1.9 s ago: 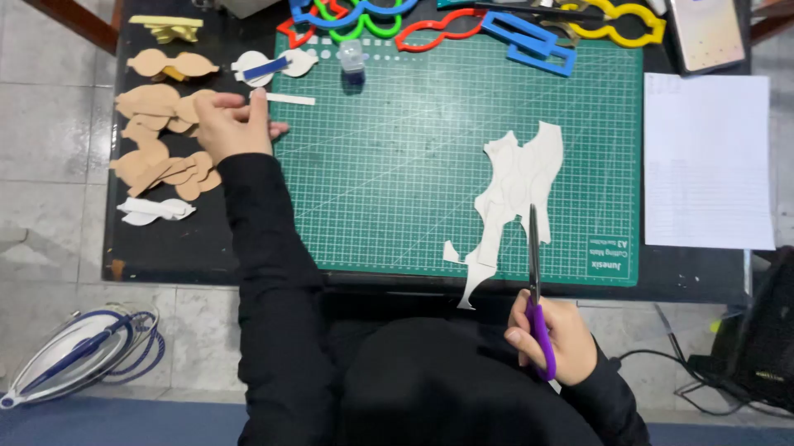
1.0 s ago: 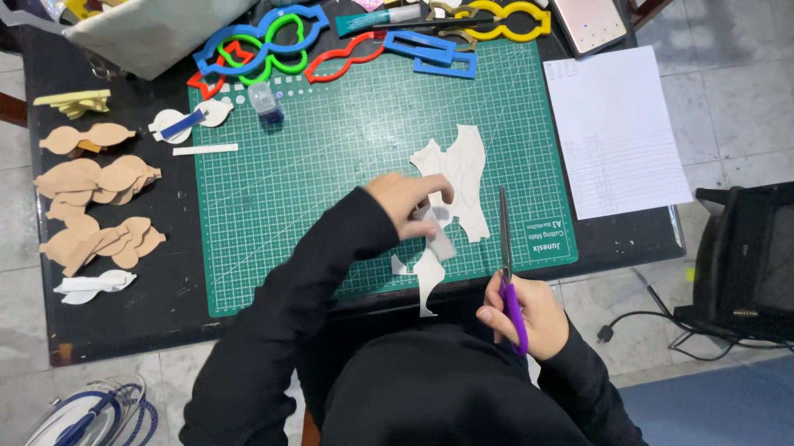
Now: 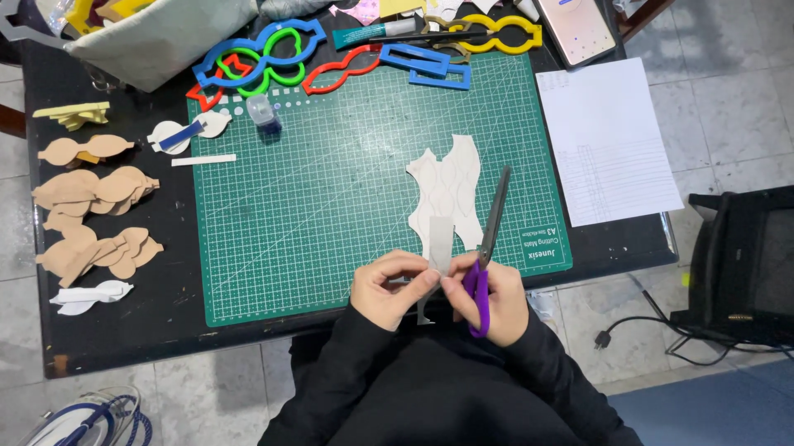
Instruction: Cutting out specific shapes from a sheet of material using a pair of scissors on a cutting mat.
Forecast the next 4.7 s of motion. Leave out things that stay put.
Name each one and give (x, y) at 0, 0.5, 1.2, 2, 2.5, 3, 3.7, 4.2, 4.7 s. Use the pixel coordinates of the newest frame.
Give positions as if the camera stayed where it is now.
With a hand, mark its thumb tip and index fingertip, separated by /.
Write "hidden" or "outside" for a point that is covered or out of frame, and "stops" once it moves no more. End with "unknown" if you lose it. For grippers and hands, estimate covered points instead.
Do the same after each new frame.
purple-handled scissors: (485, 258) (487, 265) (460, 300) (464, 303) (466, 309) (468, 311) (472, 316) stops
small white piece of material: (440, 250) (425, 227) (437, 232) (439, 239) (443, 242) (450, 243) (458, 251) (462, 253) (463, 256)
left hand: (435, 273)/(431, 270) (431, 255)/(425, 249) (441, 256)/(435, 257) (444, 262)/(438, 263) (444, 267)/(440, 267) (450, 274)/(443, 279) (451, 275)/(446, 279) (451, 279)/(448, 285) (452, 281)/(448, 287)
right hand: (442, 283)/(446, 278) (459, 303)/(460, 301) (443, 339)/(449, 328) (445, 343)/(454, 334) (450, 351)/(461, 342) (457, 355)/(460, 339) (458, 360)/(466, 348) (461, 361)/(470, 346) (467, 364)/(479, 350)

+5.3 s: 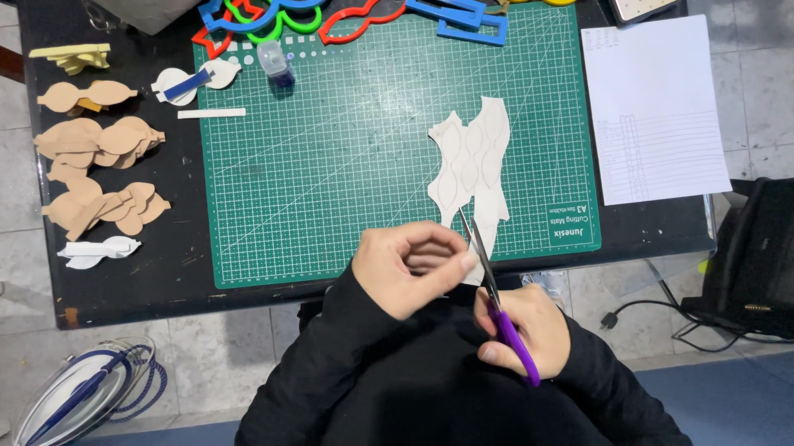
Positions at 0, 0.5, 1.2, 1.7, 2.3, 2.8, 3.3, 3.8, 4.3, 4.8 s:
purple-handled scissors: (495, 301) (488, 298) (485, 295) (484, 291) (488, 288) (490, 290) (491, 295) (491, 298) (492, 298) (491, 285)
small white piece of material: (484, 239) (483, 240) (480, 241) (477, 240) (479, 244) (479, 244) (477, 251) (472, 253) (470, 256) (473, 233)
left hand: (474, 257)/(469, 258) (475, 255)/(471, 259) (478, 255)/(471, 262) (473, 243)/(467, 243) (481, 248)/(468, 260) (479, 249)/(466, 254) (476, 257)/(463, 266) (472, 261)/(459, 263) (469, 262)/(457, 266) (472, 243)/(466, 242)
right hand: (478, 349)/(495, 336) (472, 345)/(478, 328) (467, 339)/(474, 324) (465, 337)/(474, 323) (472, 339)/(464, 336) (474, 340)/(479, 325) (478, 343)/(476, 325) (479, 343)/(483, 333) (477, 344)/(490, 336) (466, 326)/(483, 319)

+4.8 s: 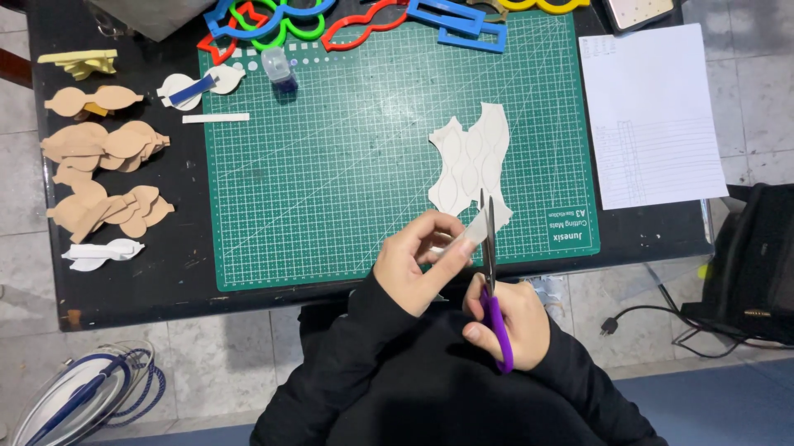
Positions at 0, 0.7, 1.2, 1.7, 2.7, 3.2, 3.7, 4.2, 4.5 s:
purple-handled scissors: (490, 286) (495, 285) (495, 287) (496, 287) (489, 288) (480, 285) (486, 276) (513, 252) (509, 252)
small white piece of material: (471, 234) (456, 249) (454, 249) (454, 249) (463, 255) (457, 255) (446, 250) (441, 264) (444, 262)
left hand: (471, 243)/(465, 243) (465, 246)/(461, 239) (463, 249)/(462, 242) (464, 248)/(461, 248) (467, 253)/(465, 260) (469, 247)/(468, 255) (458, 248)/(457, 249) (457, 269)/(454, 260) (457, 273)/(452, 263)
right hand: (465, 326)/(482, 320) (481, 346)/(498, 318) (482, 346)/(500, 321) (483, 344)/(506, 323) (472, 344)/(482, 325) (463, 330)/(469, 322) (458, 317)/(468, 320) (464, 281)/(465, 269) (467, 278)/(466, 276)

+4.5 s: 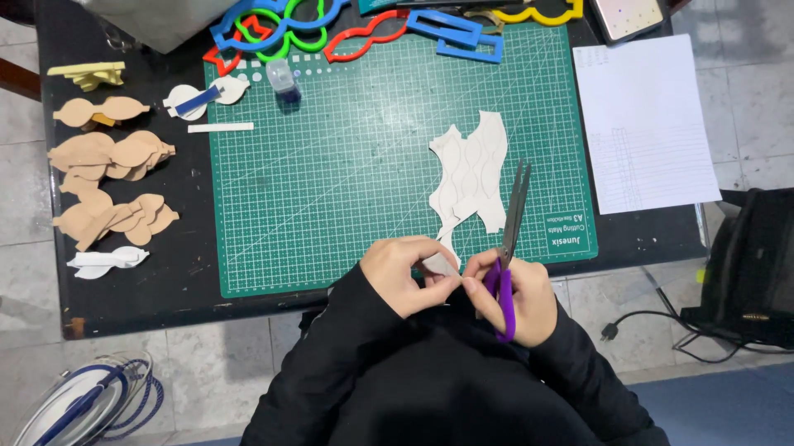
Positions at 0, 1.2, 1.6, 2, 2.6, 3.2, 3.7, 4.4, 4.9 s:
purple-handled scissors: (506, 256) (521, 235) (471, 281) (469, 277) (473, 280) (477, 291) (482, 293) (484, 297) (488, 297)
small white piece of material: (443, 266) (460, 233) (451, 215) (455, 216) (461, 221) (464, 230) (467, 235) (467, 241) (468, 247)
left hand: (456, 277)/(451, 268) (460, 251)/(454, 243) (449, 234)/(444, 225) (456, 238)/(451, 230) (459, 243)/(456, 241) (460, 250)/(458, 250) (466, 255)/(461, 255) (460, 254)/(460, 255) (464, 260)/(460, 262)
right hand: (466, 283)/(465, 280) (470, 254)/(470, 257) (448, 346)/(451, 306) (442, 336)/(450, 302) (454, 331)/(464, 313) (462, 342)/(469, 323) (472, 344)/(474, 325) (472, 349)/(484, 329) (480, 350)/(487, 326)

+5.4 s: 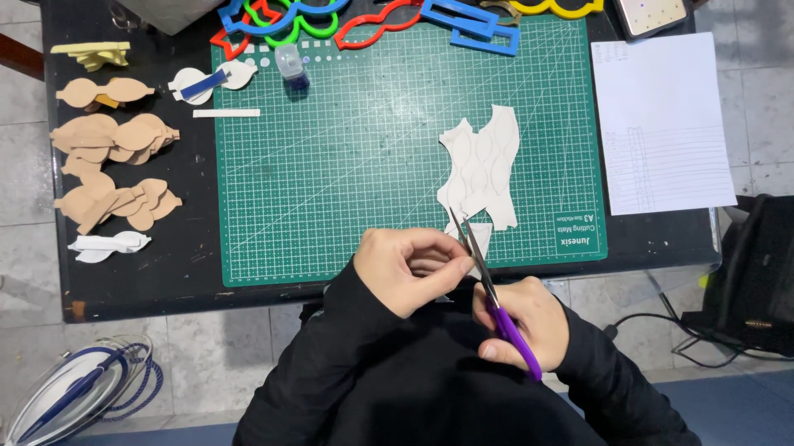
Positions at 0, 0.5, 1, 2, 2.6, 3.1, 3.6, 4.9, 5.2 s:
purple-handled scissors: (493, 299) (491, 296) (483, 290) (482, 289) (483, 286) (485, 290) (486, 295) (530, 262) (527, 244)
small white piece of material: (474, 250) (473, 248) (469, 246) (470, 249) (475, 248) (476, 247) (477, 257) (461, 265) (461, 265)
left hand: (470, 260)/(468, 263) (469, 249)/(468, 248) (471, 254)/(467, 254) (476, 261)/(466, 256) (477, 251)/(474, 248) (477, 249)/(475, 248) (478, 260)/(477, 261) (473, 278)/(462, 273) (469, 272)/(463, 268)
right hand: (479, 350)/(493, 330) (473, 344)/(490, 327) (463, 340)/(474, 320) (461, 336)/(476, 323) (462, 337)/(467, 321) (467, 336)/(474, 324) (476, 345)/(474, 324) (487, 293)/(490, 292) (481, 271)/(481, 268)

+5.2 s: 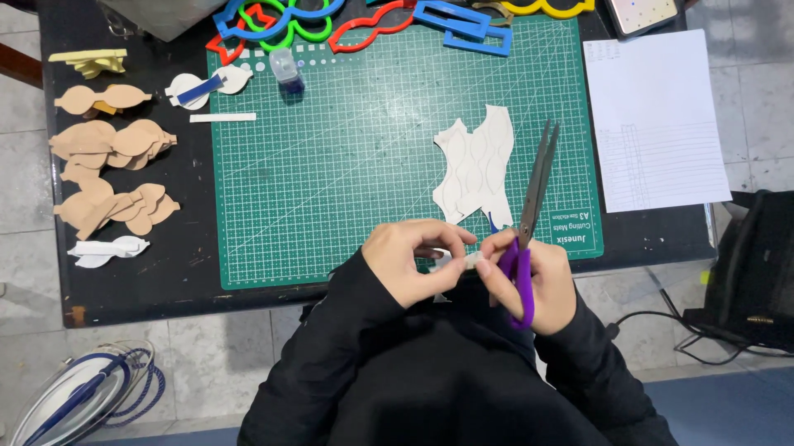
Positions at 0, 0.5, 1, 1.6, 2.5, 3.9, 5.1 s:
purple-handled scissors: (524, 239) (500, 274) (487, 289) (487, 288) (491, 292) (486, 281) (557, 266)
small white piece of material: (459, 261) (450, 246) (448, 250) (448, 252) (448, 252) (461, 245) (233, 118)
left hand: (467, 268)/(461, 264) (462, 246)/(462, 241) (460, 250)/(456, 256) (463, 252)/(464, 255) (465, 253)/(462, 259) (476, 238)/(476, 242) (231, 115)/(225, 107)
right hand: (479, 267)/(479, 264) (475, 341)/(477, 303) (475, 347)/(484, 316) (473, 346)/(484, 312) (473, 340)/(494, 322) (460, 320)/(476, 314) (526, 296)/(527, 299)

